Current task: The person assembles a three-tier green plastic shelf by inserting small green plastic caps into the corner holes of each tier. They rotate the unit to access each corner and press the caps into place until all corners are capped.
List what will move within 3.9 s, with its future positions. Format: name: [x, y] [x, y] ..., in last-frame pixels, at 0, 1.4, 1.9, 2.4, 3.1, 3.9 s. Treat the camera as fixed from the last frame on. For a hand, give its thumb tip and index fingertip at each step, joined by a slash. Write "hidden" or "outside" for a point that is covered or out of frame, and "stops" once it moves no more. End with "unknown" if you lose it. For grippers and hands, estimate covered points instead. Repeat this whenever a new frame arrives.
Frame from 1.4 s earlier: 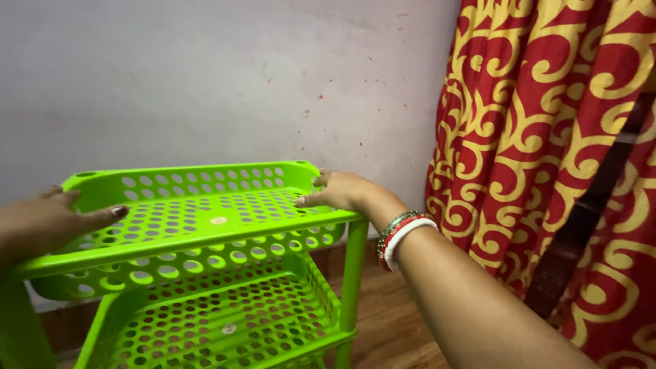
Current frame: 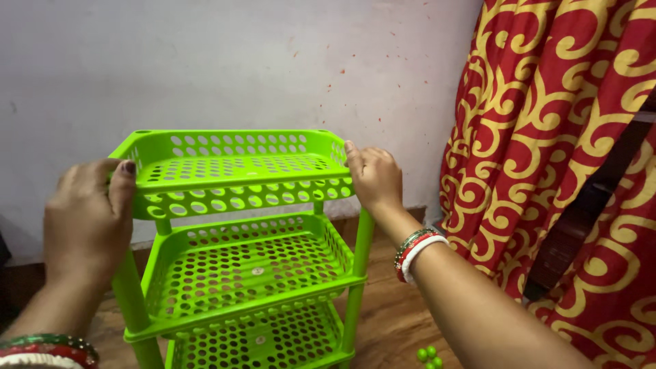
green three-tier plastic shelf: [246, 251] [236, 260] [230, 250] stops
left hand: [127, 166]/[116, 170] [152, 270]/[146, 288] [211, 294]/[149, 296] [381, 315]/[357, 300] [445, 344]/[427, 333] outside/[414, 359]
right hand: [350, 148]/[351, 166] [357, 200]/[363, 206] [355, 276]/[373, 264] [403, 332]/[398, 325] [462, 357]/[456, 353] [437, 361]/[433, 359]

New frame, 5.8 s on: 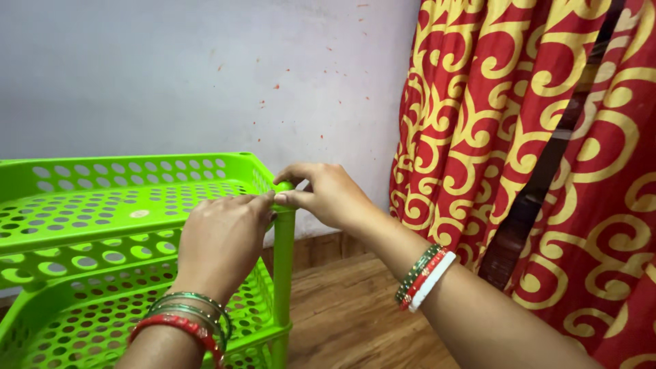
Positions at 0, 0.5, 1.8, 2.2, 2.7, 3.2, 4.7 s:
green three-tier plastic shelf: [133, 277] [145, 271] [139, 281] [141, 286] [143, 286] [139, 282] [146, 281]
left hand: [272, 213]/[269, 205] [274, 218]/[252, 224] [275, 214]/[253, 215] [279, 216]/[257, 209] [277, 216]/[256, 212] [276, 216]/[271, 198] [279, 218]/[255, 202]
right hand: [281, 197]/[280, 180] [289, 202]/[286, 191] [273, 190]/[295, 186] [286, 195]/[283, 189] [279, 193]/[299, 192] [278, 191]/[301, 193] [280, 193]/[304, 195]

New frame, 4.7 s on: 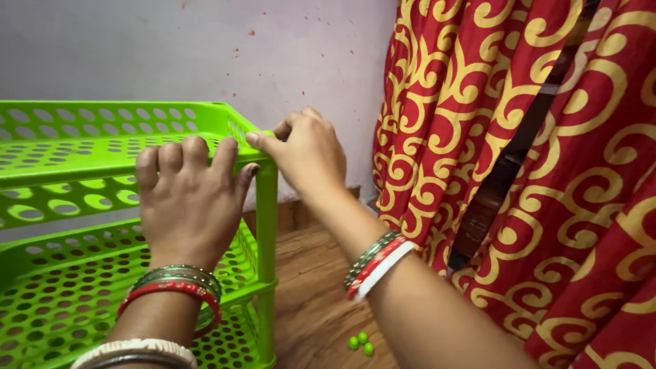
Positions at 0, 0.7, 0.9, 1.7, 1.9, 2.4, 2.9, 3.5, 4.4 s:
green three-tier plastic shelf: [118, 241] [139, 233] [139, 237] [134, 236] [125, 242] [131, 238] [127, 243] stops
left hand: [252, 167]/[225, 149] [244, 171]/[228, 152] [245, 167]/[228, 151] [240, 166]/[226, 151] [238, 173]/[224, 153] stops
right hand: [253, 140]/[281, 143] [254, 135]/[272, 139] [253, 138]/[277, 144] [254, 135]/[278, 139] [251, 135]/[266, 129] [252, 136]/[278, 135] [261, 141]/[258, 133] stops

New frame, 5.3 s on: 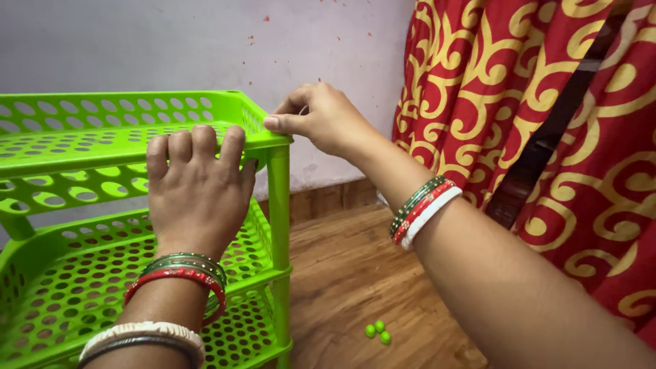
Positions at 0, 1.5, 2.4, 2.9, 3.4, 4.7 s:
right hand: [266, 122]/[276, 122] [269, 124]/[271, 119] [257, 120]/[289, 124] [269, 122]/[279, 117] [264, 129]/[278, 123] [259, 129]/[291, 126]

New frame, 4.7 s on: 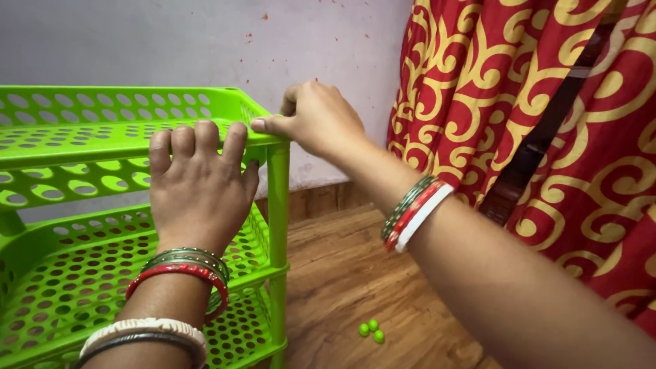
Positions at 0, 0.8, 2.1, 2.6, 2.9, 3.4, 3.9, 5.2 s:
green three-tier plastic shelf: [133, 231] [132, 227] [118, 239] [121, 236] [123, 244] [123, 241] [112, 250] [84, 263]
left hand: [248, 160]/[233, 131] [249, 159]/[236, 129] [248, 169]/[238, 131] [250, 168]/[239, 131] [249, 168]/[238, 132] [251, 167]/[240, 132] [253, 166]/[242, 129] [276, 162]/[238, 110]
right hand: [259, 127]/[291, 125] [271, 129]/[270, 119] [257, 125]/[287, 121] [265, 123]/[282, 118] [264, 128]/[292, 125] [265, 127]/[291, 125] [274, 123]/[282, 121] [274, 127]/[274, 116]

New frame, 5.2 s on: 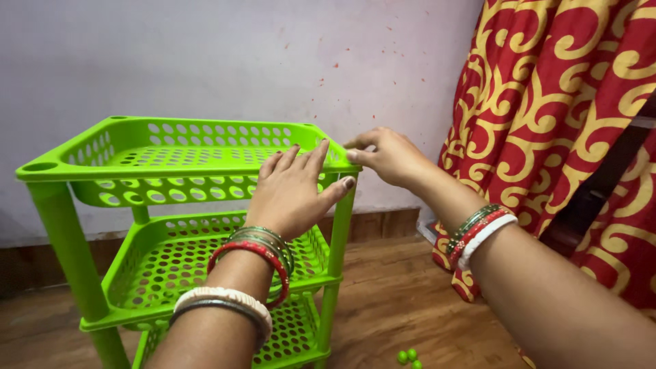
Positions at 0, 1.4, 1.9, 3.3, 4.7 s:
green three-tier plastic shelf: [205, 246] [207, 249] [203, 246] [202, 246] [253, 231]
left hand: [349, 184]/[321, 141] [350, 181]/[329, 152] [351, 183]/[328, 150] [350, 188]/[327, 150] [431, 273]/[421, 260]
right hand: [346, 156]/[345, 147] [340, 154]/[358, 155] [339, 149]/[359, 153] [352, 149]/[353, 147] [429, 280]/[421, 277]

